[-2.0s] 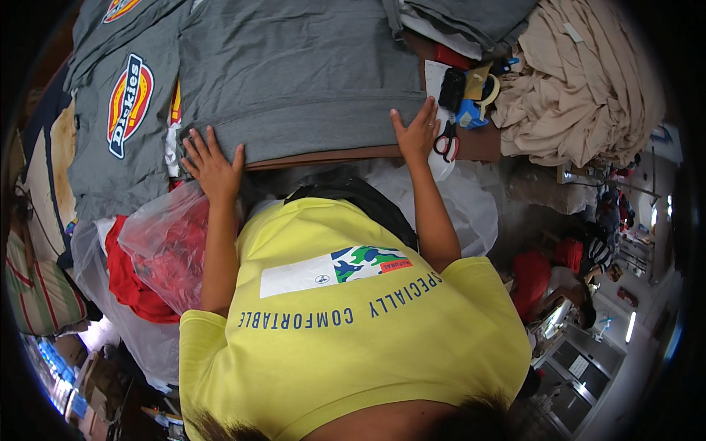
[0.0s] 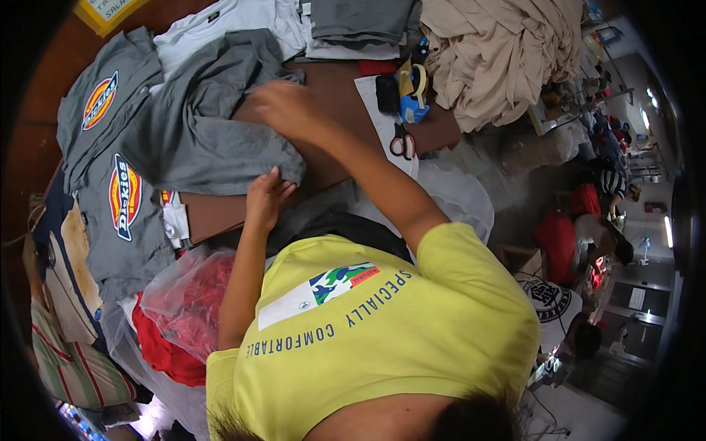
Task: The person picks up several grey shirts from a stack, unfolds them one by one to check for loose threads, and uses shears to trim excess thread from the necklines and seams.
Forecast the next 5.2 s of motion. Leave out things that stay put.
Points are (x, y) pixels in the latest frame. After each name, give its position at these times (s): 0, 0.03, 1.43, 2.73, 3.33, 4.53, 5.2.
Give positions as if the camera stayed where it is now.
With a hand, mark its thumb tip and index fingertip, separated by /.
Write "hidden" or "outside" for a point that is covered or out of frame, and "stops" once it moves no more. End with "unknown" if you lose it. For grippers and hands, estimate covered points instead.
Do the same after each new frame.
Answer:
grey Dickies T-shirt: (204, 121) (207, 121) (212, 142) (209, 148) (209, 146) (207, 140) (206, 141)
shears with black and red handles: (400, 135) (400, 135) (333, 186) (318, 182) (314, 179) (300, 173) (289, 174)
left hand: (275, 166)/(273, 178) (274, 169)/(273, 181) (288, 185)/(276, 181) (284, 186)/(264, 174) (279, 182)/(251, 174) (269, 178)/(244, 168) (261, 178)/(235, 172)
right hand: (257, 111)/(251, 94) (293, 111)/(290, 96) (348, 204)/(338, 181) (327, 206)/(317, 173) (323, 205)/(317, 174) (312, 196)/(307, 168) (302, 197)/(300, 168)

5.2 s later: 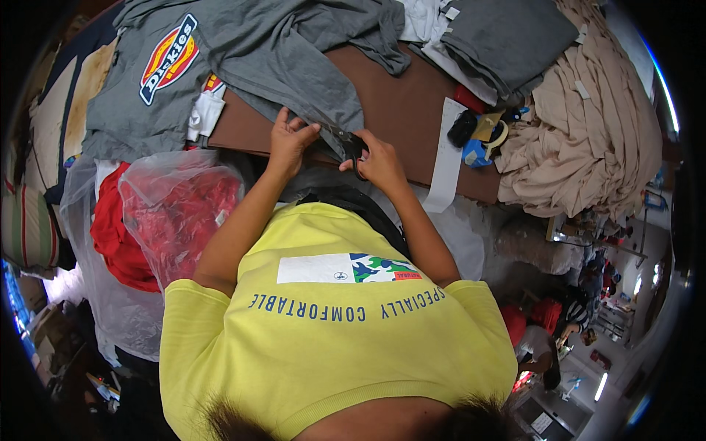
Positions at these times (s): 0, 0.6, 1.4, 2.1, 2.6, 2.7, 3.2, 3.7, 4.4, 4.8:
grey Dickies T-shirt: (287, 57) (284, 55) (283, 54) (291, 43) (343, 76) (346, 72) (334, 96) (373, 80) (343, 102) (361, 106)
shears with black and red handles: (346, 138) (338, 131) (336, 128) (448, 142) (457, 162) stops
left hand: (318, 125)/(292, 103) (310, 120)/(288, 102) (310, 122)/(296, 102) (326, 86)/(321, 78) (284, 109)/(283, 91) (286, 105)/(288, 94) (287, 145)/(287, 134) (327, 73)/(329, 58) (275, 81)/(284, 74) (293, 105)/(299, 98)
right hand: (343, 166)/(357, 139) (337, 158)/(351, 130) (342, 151)/(349, 127) (453, 159)/(455, 148) (370, 134)/(362, 128) (333, 137)/(326, 126) (384, 45)/(384, 30) (391, 74)/(396, 61) (407, 104)/(409, 94) (405, 80)/(408, 72)

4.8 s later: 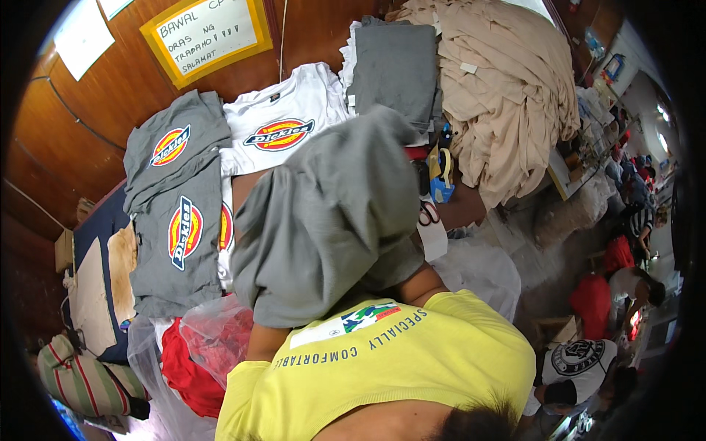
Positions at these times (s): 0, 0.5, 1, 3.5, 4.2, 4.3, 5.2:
grey Dickies T-shirt: (329, 215) (322, 200) (321, 216) (269, 130) (302, 208) (302, 210) (311, 208)
left hand: (281, 236)/(286, 230) (328, 274)/(323, 265) (187, 282)/(181, 265) (98, 226)/(93, 215) (304, 269)/(297, 249) (323, 273)/(314, 250) (235, 273)/(235, 262)
right hand: (349, 178)/(350, 171) (360, 170)/(359, 168) (459, 151)/(453, 145) (496, 48)/(482, 40) (359, 252)/(354, 233) (348, 259)/(342, 239) (416, 219)/(411, 215)

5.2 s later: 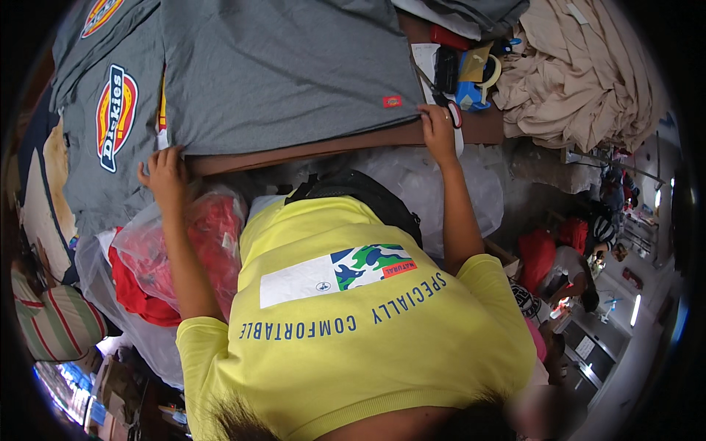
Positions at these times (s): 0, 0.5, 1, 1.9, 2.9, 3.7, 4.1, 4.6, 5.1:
grey Dickies T-shirt: (289, 68) (283, 47) (287, 45) (285, 48) (292, 49) (293, 54) (295, 55) (291, 51) (288, 44)
left hand: (178, 159)/(177, 144) (243, 119)/(242, 98) (233, 130)/(218, 106) (167, 130)/(158, 120) (334, 108)/(344, 92) (334, 110)/(344, 93) (334, 110)/(344, 93) (351, 95)/(347, 88) (354, 106)/(337, 69)
right hand: (427, 114)/(422, 107) (375, 97)/(376, 77) (369, 111)/(373, 86) (416, 83)/(425, 69) (373, 106)/(363, 95) (374, 102)/(368, 91) (371, 97)/(367, 87) (368, 91)/(371, 85) (375, 91)/(372, 72)

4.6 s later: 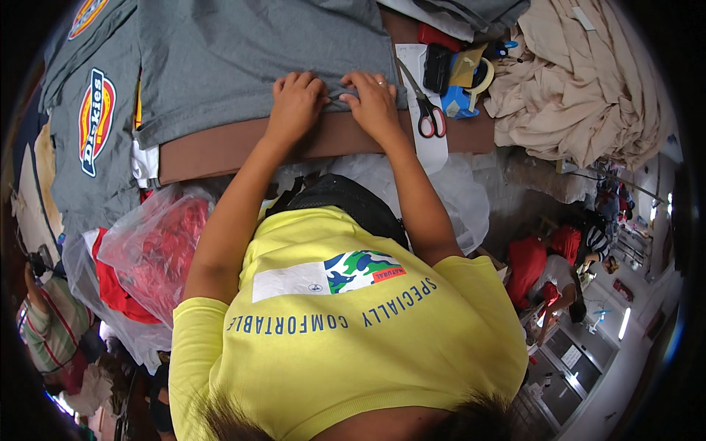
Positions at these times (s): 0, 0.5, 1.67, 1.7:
grey Dickies T-shirt: (265, 53) (240, 54) (245, 66) (246, 69)
left hand: (326, 99)/(322, 92) (309, 119)/(293, 78) (279, 142)/(282, 122) (274, 146)/(279, 131)
right hand: (345, 95)/(348, 89) (333, 102)/(332, 80) (394, 129)/(397, 124) (402, 130)/(404, 127)

